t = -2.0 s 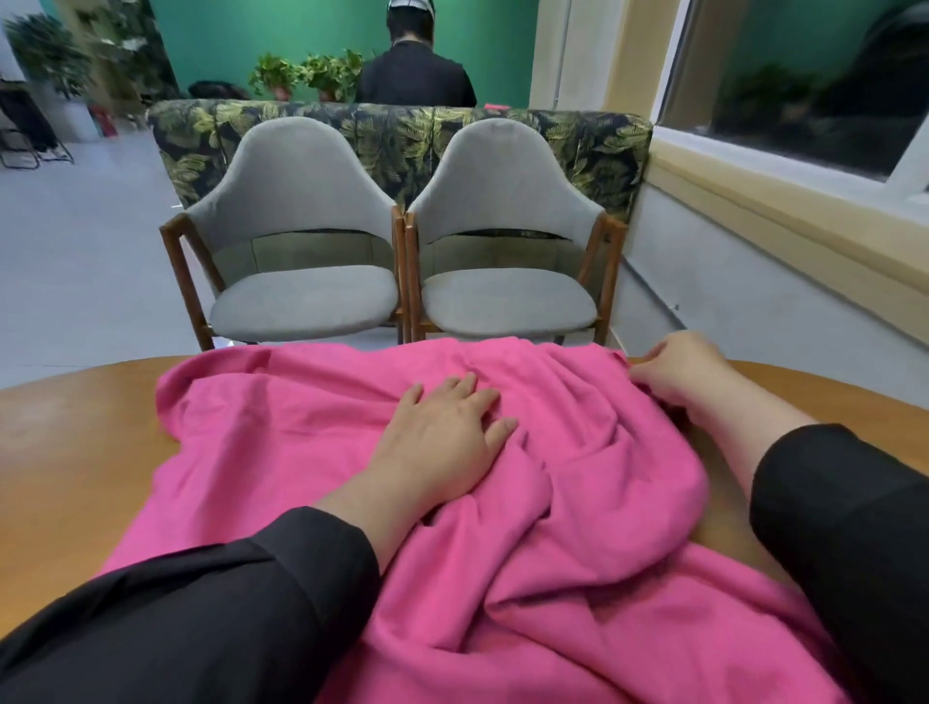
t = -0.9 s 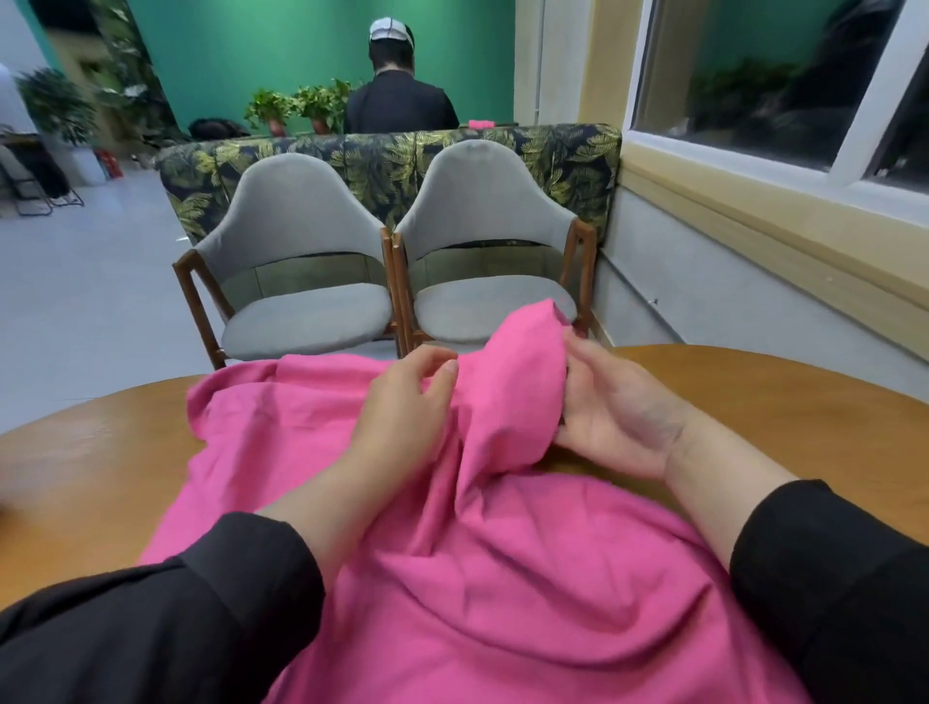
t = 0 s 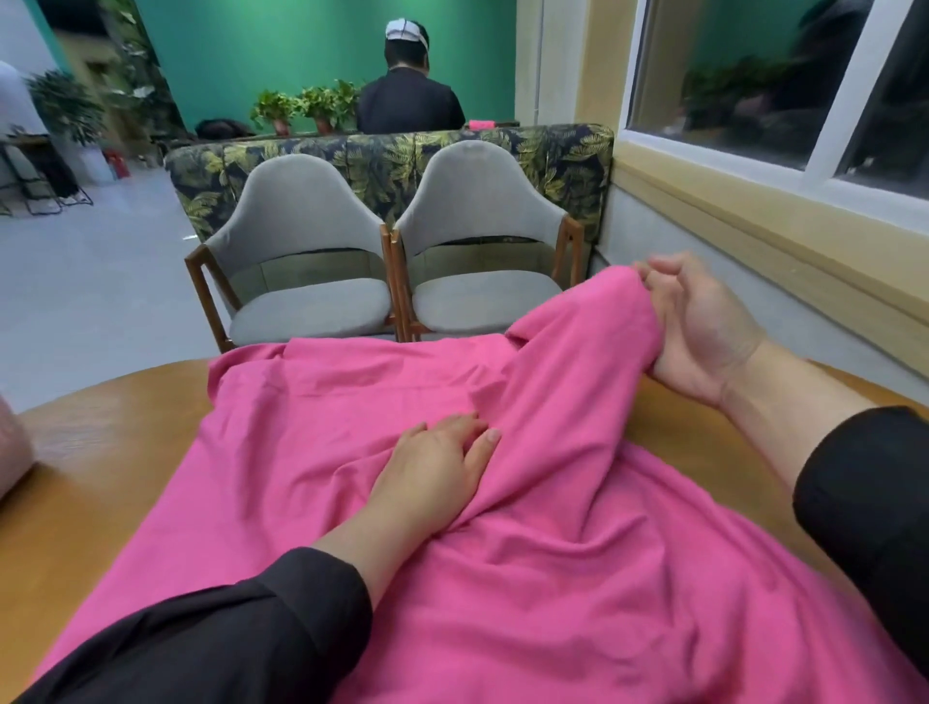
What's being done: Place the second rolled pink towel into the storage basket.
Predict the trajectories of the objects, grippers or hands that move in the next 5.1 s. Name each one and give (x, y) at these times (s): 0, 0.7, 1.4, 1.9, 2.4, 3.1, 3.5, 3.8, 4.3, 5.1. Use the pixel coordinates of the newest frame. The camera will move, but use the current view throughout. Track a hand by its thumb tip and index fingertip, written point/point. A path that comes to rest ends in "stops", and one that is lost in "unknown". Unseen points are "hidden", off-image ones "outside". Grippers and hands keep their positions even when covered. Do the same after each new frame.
large pink towel: (457, 530) (465, 522) (490, 551) (471, 569) (466, 564) (493, 552) (493, 555) (493, 560) (446, 518) (402, 458)
left hand: (489, 432)/(486, 421) (481, 406)/(474, 394) (566, 471)/(544, 434) (551, 468)/(543, 452) (552, 469)/(543, 454) (555, 470)/(538, 448) (550, 469)/(536, 441) (552, 469)/(537, 430) (348, 427)/(333, 402) (288, 371)/(278, 349)
right hand: (640, 265)/(614, 274) (635, 393)/(622, 384) (682, 412)/(697, 437) (637, 393)/(615, 396) (594, 387)/(593, 397) (703, 383)/(668, 342) (694, 382)/(687, 322) (693, 369)/(697, 352) (482, 420)/(493, 386) (422, 343)/(430, 325)

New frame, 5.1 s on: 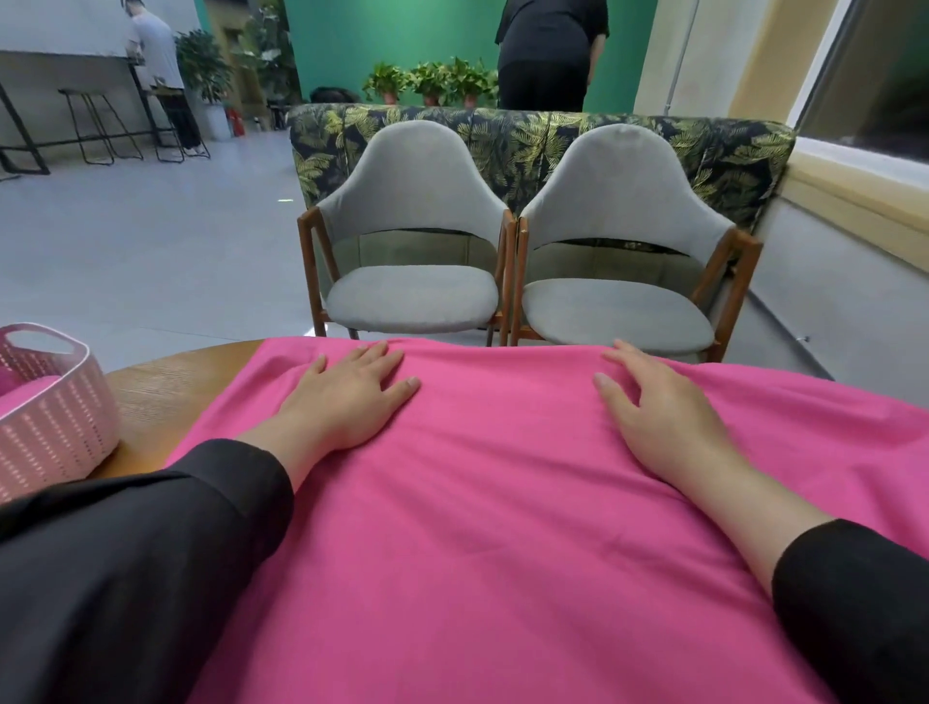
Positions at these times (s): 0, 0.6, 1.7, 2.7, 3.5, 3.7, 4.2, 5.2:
large pink towel: (544, 523) (559, 548) (648, 529) (650, 526) (695, 684) (658, 672) (648, 555) outside
left hand: (414, 376)/(400, 343) (443, 402)/(440, 372) (790, 428)/(743, 389) (794, 430)/(760, 390) outside outside/(879, 538) (913, 538)/(843, 479) outside
right hand: (599, 375)/(603, 349) (655, 438)/(672, 401) (909, 421)/outside (928, 391)/(919, 365) outside outside outside outside

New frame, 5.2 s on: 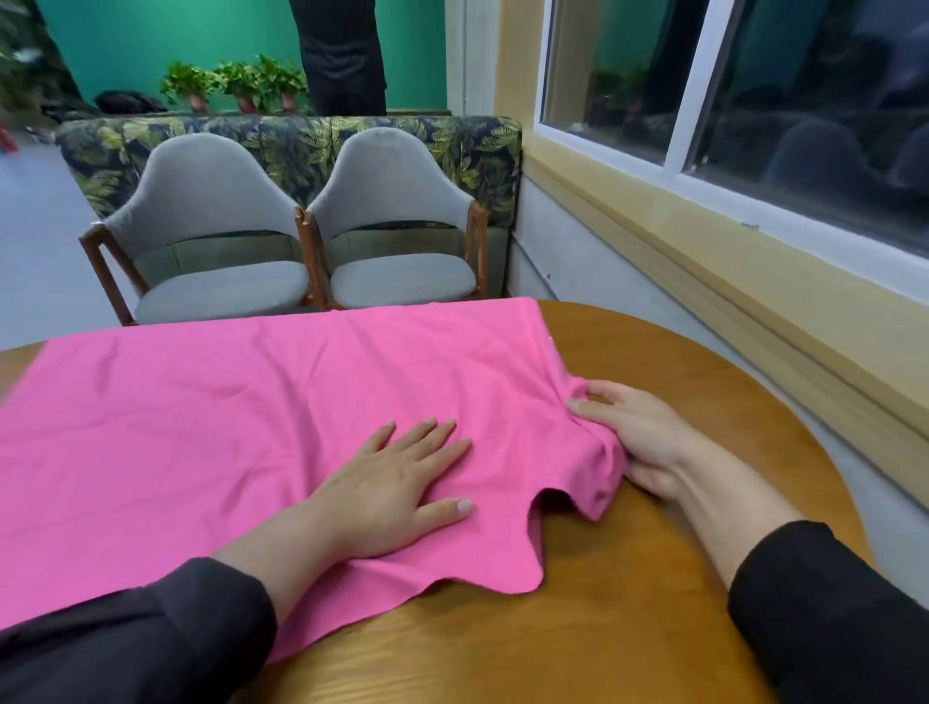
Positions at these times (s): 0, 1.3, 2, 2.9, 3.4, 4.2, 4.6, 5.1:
large pink towel: (269, 457) (315, 462) (307, 475) (355, 479) (359, 505) (267, 482) (269, 475) (301, 479)
left hand: (470, 504)/(469, 432) (524, 511)/(507, 440) (622, 526)/(616, 524) (679, 555)/(668, 496) (291, 467)/(272, 435) (70, 502)/(59, 467) (61, 485)/(57, 442) (107, 423)/(92, 436)
right hand: (565, 405)/(559, 394) (550, 463)/(571, 410) (673, 456)/(701, 474) (659, 444)/(654, 448) (409, 450)/(412, 451) (92, 541)/(147, 465) (98, 554)/(142, 476) (271, 421)/(294, 394)

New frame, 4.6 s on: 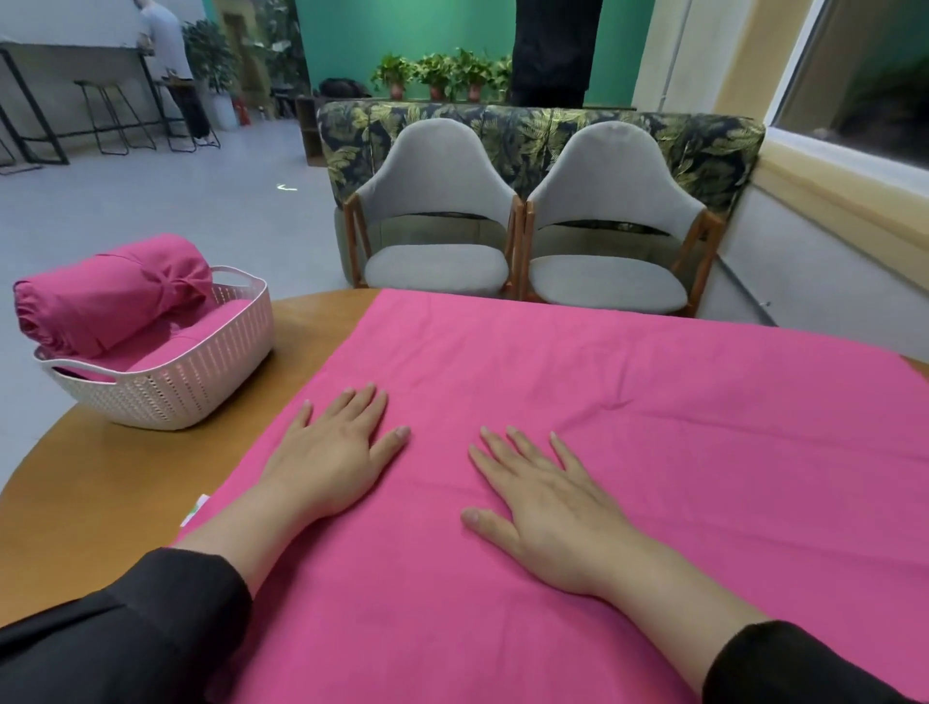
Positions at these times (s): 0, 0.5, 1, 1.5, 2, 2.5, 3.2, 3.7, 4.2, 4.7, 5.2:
large pink towel: (588, 472) (593, 480) (559, 428) (545, 416) (548, 429) (576, 497) (569, 522) (566, 498) (566, 490) (592, 489) (676, 512)
left hand: (403, 427)/(383, 386) (429, 379)/(406, 386) (485, 305)/(478, 290) (481, 299)/(464, 302) (472, 322)/(463, 308) (453, 460)/(443, 415) (247, 573)/(219, 553) (208, 544)/(124, 565) (150, 572)/(139, 554) (315, 428)/(315, 433) (614, 419)/(590, 430)
right hand: (465, 508)/(471, 439) (581, 415)/(585, 390) (595, 327)/(599, 308) (570, 309)/(578, 308) (577, 329)/(582, 318) (513, 475)/(520, 427) (362, 642)/(360, 551) (364, 637)/(359, 547) (362, 635)/(358, 547) (403, 601)/(388, 594) (737, 522)/(721, 511)

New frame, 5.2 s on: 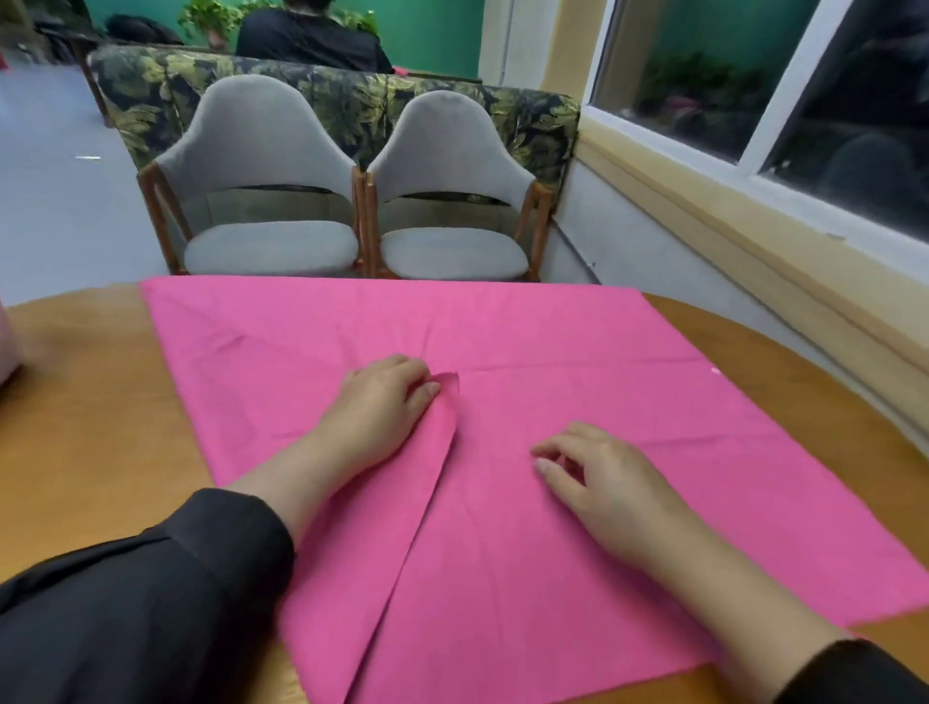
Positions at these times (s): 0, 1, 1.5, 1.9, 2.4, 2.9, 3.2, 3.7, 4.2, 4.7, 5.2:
large pink towel: (493, 464) (475, 456) (453, 444) (442, 402) (442, 395) (459, 413) (470, 460) (457, 449) (433, 408) (428, 414) (421, 465)
left hand: (432, 389)/(416, 402) (426, 407)/(425, 398) (433, 396)/(423, 404) (356, 307)/(352, 312) (354, 324)/(343, 328) (357, 375)/(338, 384) (363, 435)/(341, 450) (326, 341)/(319, 355) (359, 313)/(357, 301) (343, 334)/(343, 311) (327, 400)/(328, 365)
right hand: (537, 463)/(528, 456) (804, 479)/(784, 468) (599, 350)/(629, 369) (489, 315)/(501, 328) (492, 315)/(505, 328) (504, 367)/(519, 381) (525, 435)/(541, 447) (548, 336)/(555, 355) (495, 314)/(494, 311) (502, 337)/(496, 318) (522, 401)/(513, 370)

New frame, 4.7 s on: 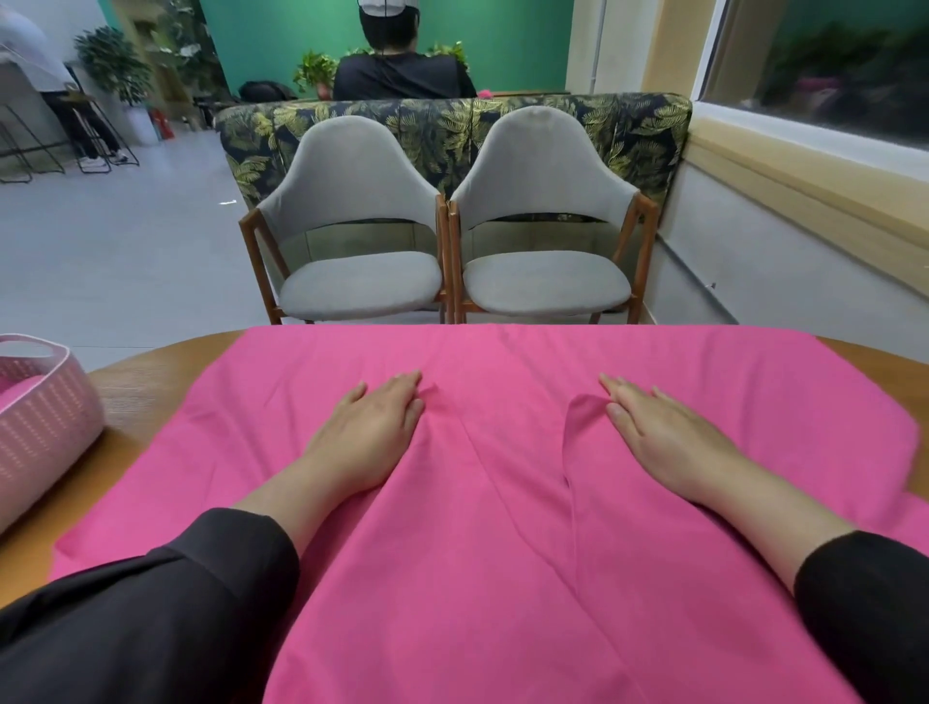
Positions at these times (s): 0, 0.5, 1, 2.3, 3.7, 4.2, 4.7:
large pink towel: (515, 501) (507, 587) (507, 641) (504, 522) (514, 482) (501, 538) (507, 645)
left hand: (416, 398)/(418, 367) (392, 494)/(397, 443) (376, 561)/(384, 507) (383, 426)/(384, 396) (419, 364)/(413, 353) (401, 456)/(382, 397) (366, 536)/(349, 460)
right hand: (613, 405)/(602, 376) (651, 511)/(633, 457) (677, 589)/(649, 526) (612, 435)/(613, 401) (602, 374)/(595, 374) (627, 439)/(614, 403) (676, 517)/(673, 465)

